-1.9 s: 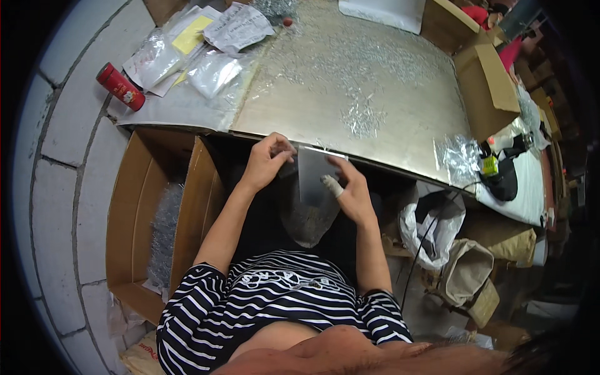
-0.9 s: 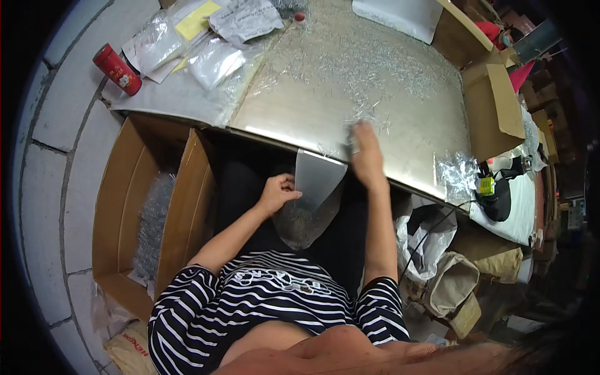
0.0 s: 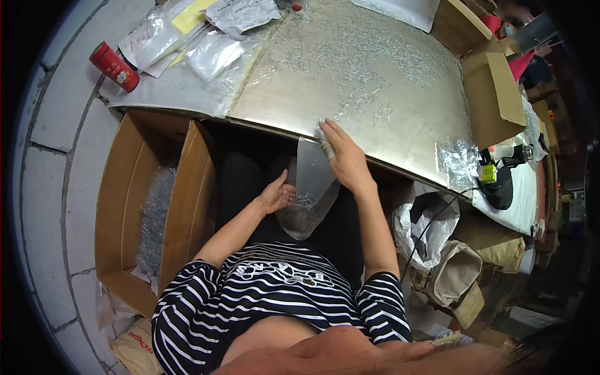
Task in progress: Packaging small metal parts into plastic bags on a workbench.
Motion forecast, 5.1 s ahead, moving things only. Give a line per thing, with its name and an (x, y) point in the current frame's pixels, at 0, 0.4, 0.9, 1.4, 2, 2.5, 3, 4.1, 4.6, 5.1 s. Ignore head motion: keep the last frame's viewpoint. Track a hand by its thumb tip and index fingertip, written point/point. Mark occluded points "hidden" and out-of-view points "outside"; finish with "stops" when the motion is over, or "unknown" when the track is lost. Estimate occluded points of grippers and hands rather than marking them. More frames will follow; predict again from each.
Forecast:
small clear plastic bag: (302, 206) (305, 207) (305, 211) (296, 212) (432, 168) (454, 158) hidden hidden hidden hidden
small clear plastic bag: hidden hidden hidden hidden hidden hidden (243, 63) (295, 178) (299, 213) (298, 214)
left hand: (282, 170)/(303, 190) (288, 169)/(309, 190) (307, 215)/(311, 200) (298, 194)/(309, 202) (289, 182)/(304, 187) (302, 190)/(311, 193) (257, 72)/(239, 62) (301, 153)/(305, 155) (298, 196)/(299, 193) (296, 201)/(293, 195)
right hand: (325, 146)/(322, 127) (335, 177)/(327, 159) (313, 207)/(306, 194) (322, 189)/(321, 181) (442, 170)/(443, 169) (449, 161)/(453, 147) (355, 88)/(359, 72) (303, 167)/(309, 170) (308, 196)/(306, 189) (361, 171)/(359, 171)

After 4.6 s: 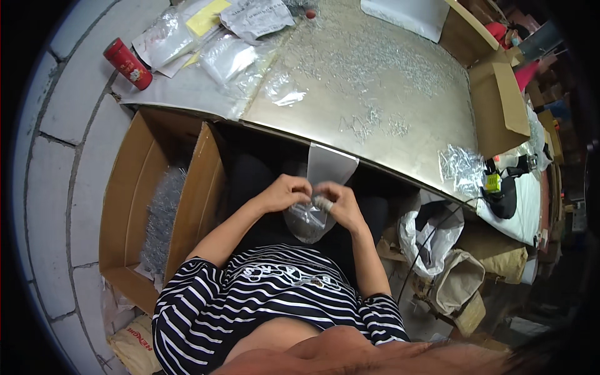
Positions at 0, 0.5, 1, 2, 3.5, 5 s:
small clear plastic bag: (307, 217) (305, 218) (307, 210) (307, 215) (431, 165) hidden
small clear plastic bag: (285, 89) (285, 89) (285, 89) (285, 89) (285, 89) (308, 210)
left hand: (307, 200)/(308, 197) (304, 205)/(301, 200) (307, 193)/(306, 185) (302, 188)/(317, 198) (291, 179)/(298, 178) (309, 190)/(309, 191)
right hand: (317, 201)/(315, 194) (369, 177)/(367, 177) (363, 117)/(358, 109) (348, 196)/(341, 180) (441, 167)/(441, 156) (320, 201)/(316, 194)

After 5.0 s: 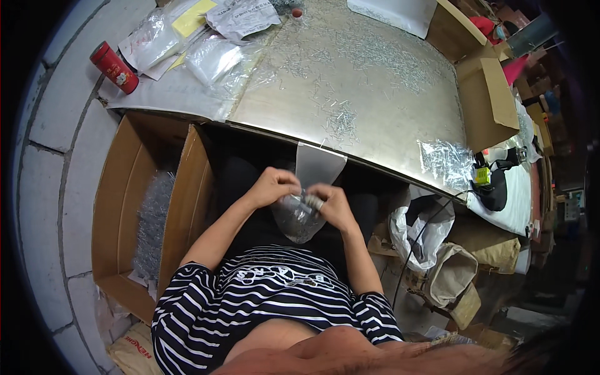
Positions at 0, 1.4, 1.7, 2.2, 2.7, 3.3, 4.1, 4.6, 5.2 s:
small clear plastic bag: (297, 210) (305, 208) (299, 214) (295, 220) (313, 200) (390, 168) hidden hidden hidden
small clear plastic bag: hidden hidden hidden hidden hidden hidden (251, 76) (284, 118) (301, 209)
left hand: (297, 190)/(297, 191) (293, 194)/(316, 196) (302, 218)/(309, 206) (300, 201)/(307, 209) (306, 196)/(312, 184) (292, 186)/(301, 187) (255, 121)/(257, 109) (277, 141)/(277, 129) (300, 190)/(301, 189)
right hand: (309, 201)/(305, 194) (337, 193)/(331, 182) (313, 208)/(306, 196) (327, 193)/(322, 184) (321, 195)/(319, 191) (399, 161)/(402, 161) (383, 100)/(385, 83) (360, 94)/(359, 76) (312, 199)/(309, 193)

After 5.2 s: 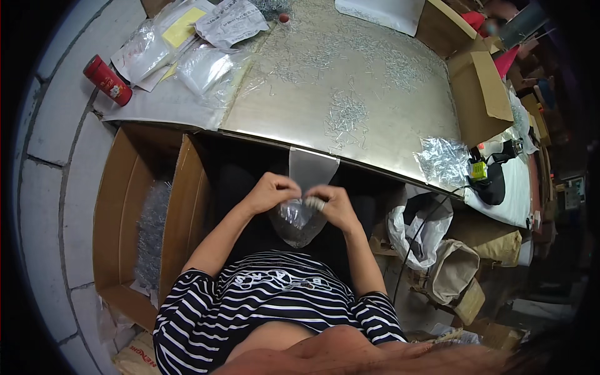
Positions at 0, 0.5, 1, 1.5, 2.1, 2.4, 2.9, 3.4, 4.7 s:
small clear plastic bag: (296, 213) (295, 211) (298, 202) (292, 213) (296, 220) (295, 224) (298, 211) (300, 199) (432, 153)
left hand: (295, 194)/(297, 193) (296, 195)/(293, 186) (298, 186)/(298, 185) (277, 181)/(296, 201) (300, 221)/(305, 208) (302, 221)/(306, 214) (297, 186)/(312, 192) (301, 204)/(306, 193) (249, 113)/(238, 89)
right hand: (308, 202)/(305, 197) (369, 137)/(370, 130) (358, 123)/(360, 110) (341, 173)/(340, 152) (310, 220)/(299, 207) (305, 217)/(296, 206) (311, 206)/(310, 198) (311, 195)/(312, 184) (425, 153)/(431, 133)

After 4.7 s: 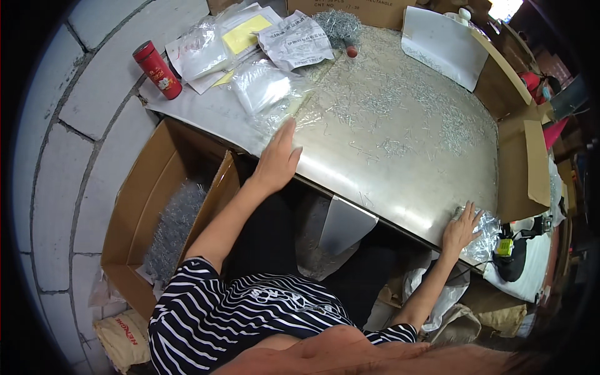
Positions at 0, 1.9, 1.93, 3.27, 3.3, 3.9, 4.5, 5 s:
small clear plastic bag: (278, 114) (317, 256) (315, 259) (320, 256) (321, 257) (323, 263) (323, 268) (434, 232)
left hand: (299, 149)/(293, 121) (326, 238)/(321, 235) (326, 241)/(321, 239) (306, 214)/(321, 240) (308, 215)/(323, 241) (323, 264)/(328, 252) (327, 246)/(333, 254) (307, 231)/(319, 235)
right hand: (458, 223)/(470, 203) (333, 243)/(335, 239) (330, 248)/(332, 243) (366, 222)/(364, 205) (368, 228)/(367, 212) (336, 262)/(330, 245) (342, 254)/(343, 243) (440, 224)/(441, 223)

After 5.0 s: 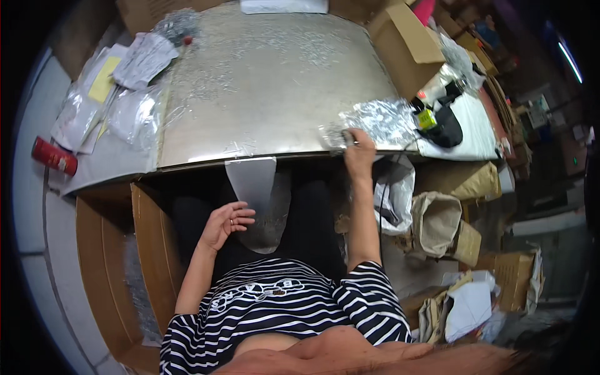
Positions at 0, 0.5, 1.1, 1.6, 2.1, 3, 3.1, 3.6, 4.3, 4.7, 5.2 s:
small clear plastic bag: hidden (164, 124) (187, 144) (246, 199) (263, 228) (265, 219) (266, 221) (263, 233) (357, 126) hidden hidden
small clear plastic bag: hidden hidden hidden hidden hidden hidden hidden hidden hidden (152, 127) (192, 129)
left hand: (230, 207)/(245, 204) (186, 146)/(174, 128) (208, 164)/(199, 144) (240, 180)/(239, 181) (255, 217)/(249, 212) (250, 207)/(266, 206) (262, 224)/(267, 209) (259, 217)/(270, 219) (231, 202)/(238, 199) (184, 139)/(163, 123) (213, 163)/(198, 138)
right hand: (347, 132)/(348, 131) (303, 108)/(295, 97) (243, 107)/(229, 91) (247, 178)/(242, 162) (280, 202)/(279, 199) (291, 193)/(278, 179) (289, 203)/(276, 190) (271, 211)/(265, 201) (367, 139)/(367, 120) (305, 110)/(296, 89) (274, 60)/(279, 47)

